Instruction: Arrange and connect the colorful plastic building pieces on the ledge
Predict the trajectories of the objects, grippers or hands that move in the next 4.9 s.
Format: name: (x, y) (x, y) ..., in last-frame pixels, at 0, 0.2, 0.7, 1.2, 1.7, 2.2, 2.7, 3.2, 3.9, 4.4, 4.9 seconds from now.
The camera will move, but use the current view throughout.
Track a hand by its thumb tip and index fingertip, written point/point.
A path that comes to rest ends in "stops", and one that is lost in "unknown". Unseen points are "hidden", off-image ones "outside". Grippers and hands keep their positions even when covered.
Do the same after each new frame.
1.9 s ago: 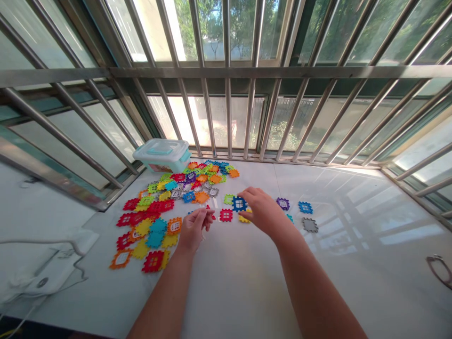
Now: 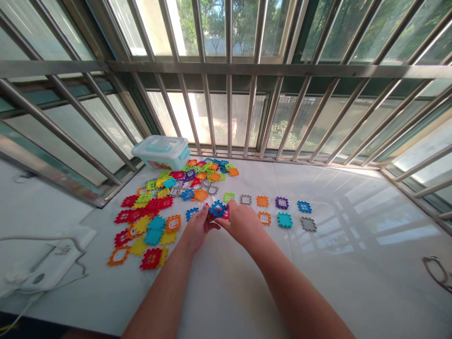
blue square window piece: (218, 210) (220, 211) (220, 224) (307, 203) stops
blue square window piece: (191, 215) (191, 215) (191, 215) (191, 215) (191, 215) (191, 215) (191, 215) (193, 213) (194, 213) (193, 203) (231, 234)
left hand: (209, 207)/(217, 214) (215, 210)/(218, 217) (218, 215)/(220, 224) (203, 206)/(209, 204) (199, 204)/(204, 204) (197, 204)/(203, 205) (188, 206)/(187, 208) (192, 211)/(189, 205) (197, 215)/(191, 205) (194, 205)/(187, 203) (232, 225)/(226, 210)
right hand: (218, 221)/(229, 213) (220, 221)/(229, 214) (221, 226)/(221, 218) (306, 207)/(301, 198) (305, 209)/(300, 201) (304, 210)/(299, 201) (304, 210)/(299, 201) (305, 210)/(299, 201) (304, 211)/(298, 199) (282, 198)/(274, 187) (232, 242)/(221, 230)

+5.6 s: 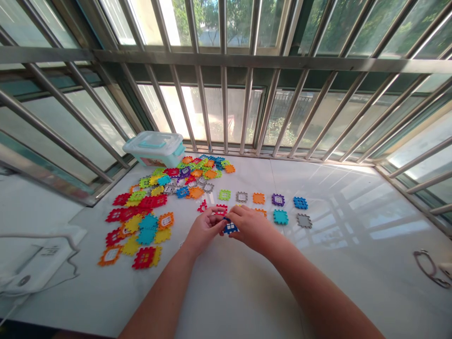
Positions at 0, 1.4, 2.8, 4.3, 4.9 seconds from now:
blue square window piece: (230, 227) (302, 201) stops
left hand: (228, 220)/(225, 211) (214, 210)/(213, 208) stops
right hand: (233, 236)/(227, 223) (305, 206)/(297, 198) (300, 204)/(297, 197) stops

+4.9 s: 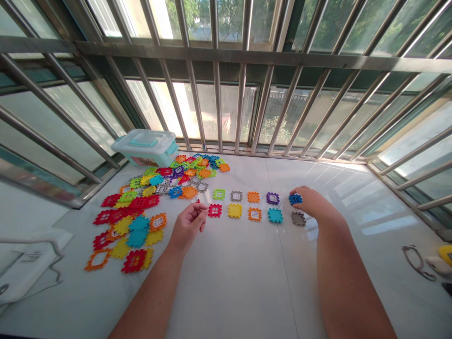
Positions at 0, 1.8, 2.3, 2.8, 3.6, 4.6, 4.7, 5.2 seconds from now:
small white window insert: hidden hidden hidden (186, 235) (186, 235) (216, 234) (219, 234) (215, 232)
left hand: (207, 210)/(206, 210) (206, 210)/(205, 210) (205, 209)/(204, 210) (177, 204)/(175, 205) (173, 298)/(167, 313) (163, 310)/(160, 326) (163, 310)/(159, 327) (164, 307)/(162, 320)
right hand: (295, 204)/(291, 196) (300, 201)/(296, 200) (299, 188)/(302, 195) unknown

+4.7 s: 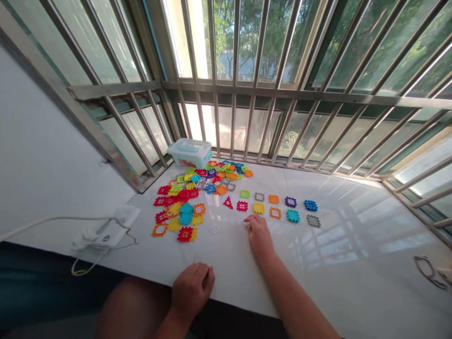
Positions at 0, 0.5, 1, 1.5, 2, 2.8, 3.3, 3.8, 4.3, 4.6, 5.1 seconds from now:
small white window insert: (215, 229) (215, 229) (216, 231) (228, 227) (223, 229) (216, 232) (220, 231) (239, 221) stops
left hand: (209, 268)/(206, 280) (210, 267)/(207, 276) (220, 234)/(216, 225) (229, 229)/(232, 223) (239, 221)/(240, 222) (221, 233)/(215, 226) (223, 230)/(221, 229) (238, 219)/(239, 216) (232, 222)/(233, 223) stops
right hand: (251, 225)/(244, 222) (242, 223)/(241, 218) (241, 223)/(242, 218) (240, 222)/(242, 221) (243, 220)/(242, 224) (240, 224)/(239, 226) (242, 226)/(239, 224) (238, 224)/(237, 215) stops

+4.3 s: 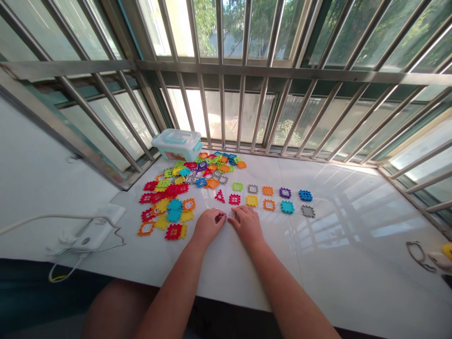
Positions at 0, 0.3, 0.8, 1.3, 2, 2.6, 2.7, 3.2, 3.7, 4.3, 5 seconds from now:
orange square frame piece: (189, 203) (189, 203) (189, 203) (189, 203) (209, 205) (228, 207) (230, 208) (229, 209) (233, 210) (251, 201) (269, 203)
left hand: (224, 216)/(225, 218) (224, 217)/(226, 218) (224, 217)/(225, 219) (220, 214)/(224, 211) (201, 209)/(200, 205) (224, 213)/(225, 205) (227, 215)/(229, 207) (229, 214)/(228, 203) (230, 213)/(227, 206) (223, 209)/(227, 202) (211, 201)/(213, 200)
right hand: (231, 218)/(231, 209) (231, 218)/(231, 210) (233, 218)/(231, 210) (233, 218)/(232, 212) (234, 217)/(233, 213) (232, 216)/(233, 205) (233, 216)/(233, 204) (234, 215)/(233, 207) (230, 215)/(232, 212) (252, 208)/(249, 193) (272, 209)/(266, 194)

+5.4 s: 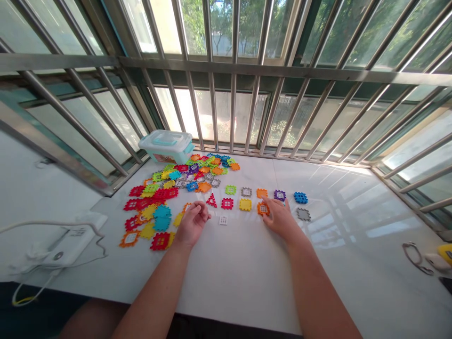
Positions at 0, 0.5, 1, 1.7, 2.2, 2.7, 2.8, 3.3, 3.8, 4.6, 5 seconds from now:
left hand: (200, 207)/(203, 207) (202, 206)/(202, 207) (202, 206)/(202, 208) (201, 206)/(201, 207) (201, 206)/(202, 207) (201, 206)/(202, 208) (201, 206)/(202, 208) (202, 207)/(204, 208) (200, 231)/(197, 226) (172, 223)/(169, 219) (183, 224)/(171, 211)
right hand: (266, 215)/(260, 199) (263, 212)/(259, 204) (263, 212)/(261, 212) (265, 212)/(267, 209) (265, 213)/(269, 213) (266, 213)/(268, 214) (266, 213)/(268, 214) (265, 213)/(267, 213) (264, 213)/(266, 209) (247, 220)/(250, 221) (246, 220)/(249, 222)

